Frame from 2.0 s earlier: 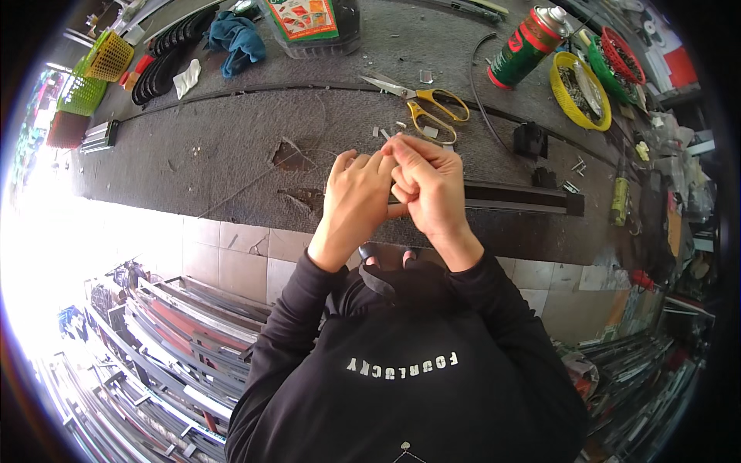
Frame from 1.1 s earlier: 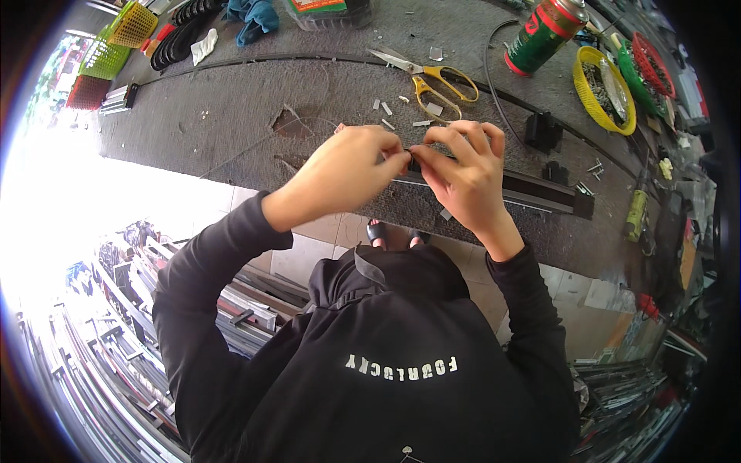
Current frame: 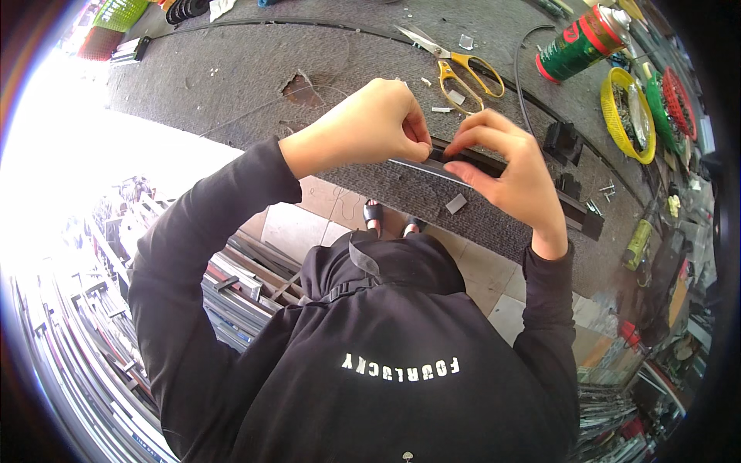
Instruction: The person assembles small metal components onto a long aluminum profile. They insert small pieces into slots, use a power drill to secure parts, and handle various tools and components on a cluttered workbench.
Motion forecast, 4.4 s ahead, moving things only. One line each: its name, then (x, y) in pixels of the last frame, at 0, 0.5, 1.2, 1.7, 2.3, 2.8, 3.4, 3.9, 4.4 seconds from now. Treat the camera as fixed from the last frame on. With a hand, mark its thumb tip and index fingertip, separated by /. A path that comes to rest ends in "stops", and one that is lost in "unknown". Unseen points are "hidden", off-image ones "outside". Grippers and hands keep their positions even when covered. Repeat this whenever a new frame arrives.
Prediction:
left hand: (422, 152)/(413, 143) (422, 152)/(414, 143) (392, 124)/(391, 122) (410, 141)/(410, 136) (406, 122)/(406, 114) (411, 124)/(412, 113) (422, 117)/(421, 109) (409, 142)/(423, 134) (415, 147)/(416, 136)
right hand: (454, 166)/(456, 151) (441, 159)/(441, 147) (445, 157)/(433, 144) (440, 158)/(431, 145) (431, 147)/(430, 137) (430, 150)/(430, 138) (434, 143)/(435, 140) (440, 101)/(438, 103) (451, 142)/(448, 130)

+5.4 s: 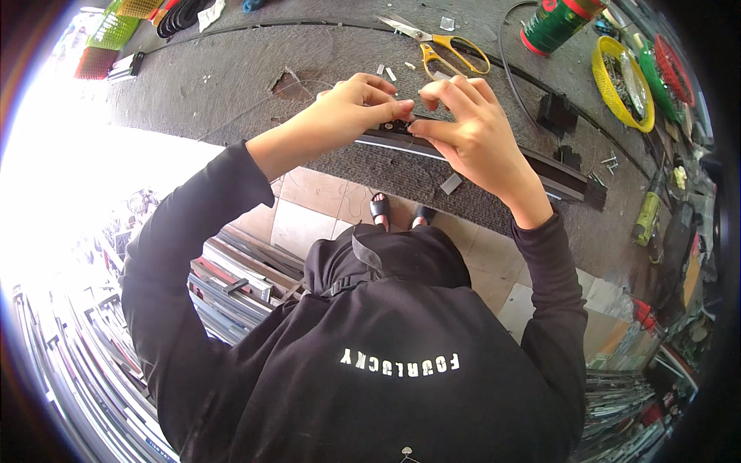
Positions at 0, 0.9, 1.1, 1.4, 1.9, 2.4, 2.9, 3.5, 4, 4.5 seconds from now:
left hand: (406, 108)/(402, 118) (389, 133)/(399, 129) (391, 134)/(402, 128) (400, 133)/(402, 127) (404, 133)/(407, 122) (405, 132)/(410, 122) (387, 123)/(390, 118) (361, 100)/(363, 97) (354, 114)/(354, 107) (342, 108)/(342, 103)
right hand: (427, 137)/(420, 132) (426, 132)/(426, 125) (425, 132)/(427, 124) (425, 133)/(432, 125) (425, 130)/(437, 128) (427, 138)/(427, 129) (428, 132)/(425, 122) (426, 137)/(419, 129) (417, 135)/(415, 131) (396, 137)/(404, 139)

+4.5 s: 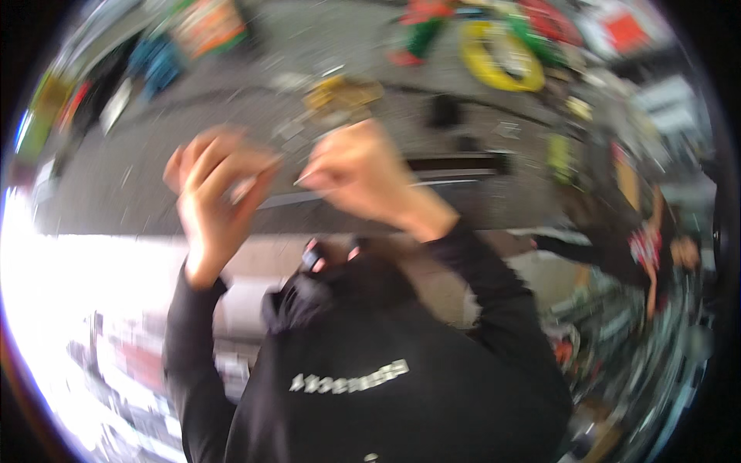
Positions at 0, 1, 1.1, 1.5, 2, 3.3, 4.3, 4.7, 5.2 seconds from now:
left hand: (262, 172)/(261, 168) (250, 160)/(249, 159) (259, 157)/(259, 154) (285, 158)/(282, 153) (308, 179)/(318, 169) (316, 181)/(322, 174) (327, 175)/(326, 167) (321, 175)/(320, 168) (303, 177)/(303, 171)
right hand: (314, 183)/(321, 182) (405, 367)/(377, 326) (380, 386)/(301, 323) (369, 240)/(351, 210) (328, 138)/(322, 139) (340, 179)/(334, 170) (344, 167)/(339, 160) (342, 169)/(341, 164) (334, 169)/(332, 163)

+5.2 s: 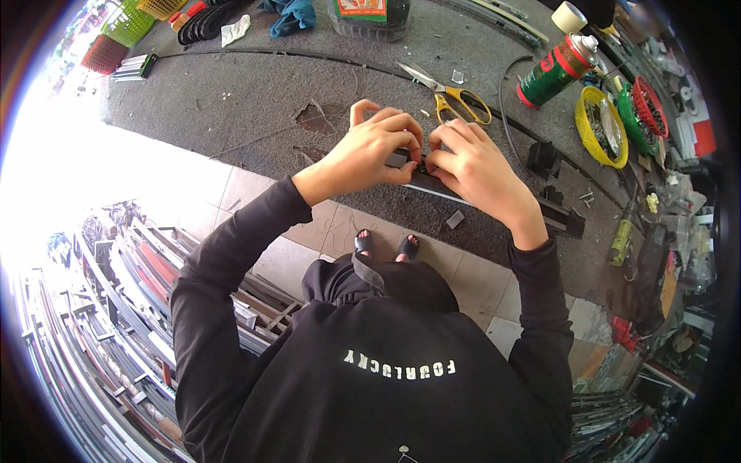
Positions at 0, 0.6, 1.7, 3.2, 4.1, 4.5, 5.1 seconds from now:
left hand: (405, 168)/(407, 161) (399, 180)/(398, 172) (408, 150)/(402, 144) (420, 162)/(422, 161) (419, 177)/(422, 174) (418, 174)/(420, 171) (418, 174)/(413, 170)

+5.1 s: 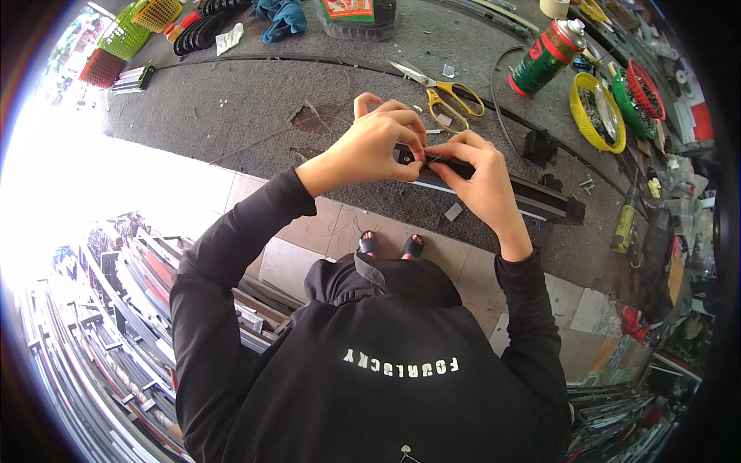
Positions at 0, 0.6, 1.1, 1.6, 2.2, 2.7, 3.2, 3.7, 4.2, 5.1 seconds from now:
left hand: (413, 168)/(408, 164) (414, 164)/(409, 159) (412, 167)/(407, 161) (402, 165)/(395, 159) (401, 161)/(392, 155) (401, 162)/(396, 154) (401, 159)/(398, 152) (398, 163)/(394, 158) (396, 161)/(396, 154) (414, 161)/(410, 143)
right hand: (435, 168)/(435, 157) (431, 166)/(434, 157) (433, 164)/(433, 157) (435, 167)/(433, 161) (435, 166)/(435, 163) (430, 166)/(426, 159) (427, 166)/(425, 160) (423, 166)/(424, 160) (426, 162)/(426, 161) (431, 135)/(431, 135)

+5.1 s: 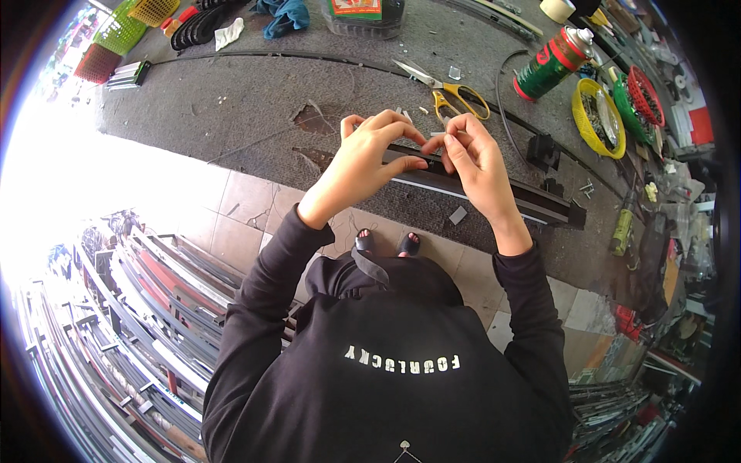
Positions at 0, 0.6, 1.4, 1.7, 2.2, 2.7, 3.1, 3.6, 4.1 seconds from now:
yellow-handled scissors: (442, 88) (442, 88) (440, 230) (424, 203) (423, 194) (477, 159) (440, 102) (448, 100) (448, 100)
black plastic corner block: (543, 150) (543, 150) (543, 150) (543, 150) (543, 150) (543, 150) (543, 150) (545, 125) (538, 200)
left hand: (421, 164)/(417, 146) (427, 166)/(423, 157) (394, 130)/(389, 131) (392, 138)/(387, 141) (393, 144)/(386, 146) (265, 203)/(264, 203) (259, 188)/(263, 179) (438, 171)/(449, 155) (545, 234)/(534, 211)
right hand: (440, 139)/(439, 139) (436, 127)/(439, 121) (492, 235)/(420, 277) (470, 206)/(402, 251) (466, 204)/(412, 244) (472, 195)/(453, 206) (452, 114)/(470, 107) (557, 108)/(546, 108) (555, 206)/(562, 187)

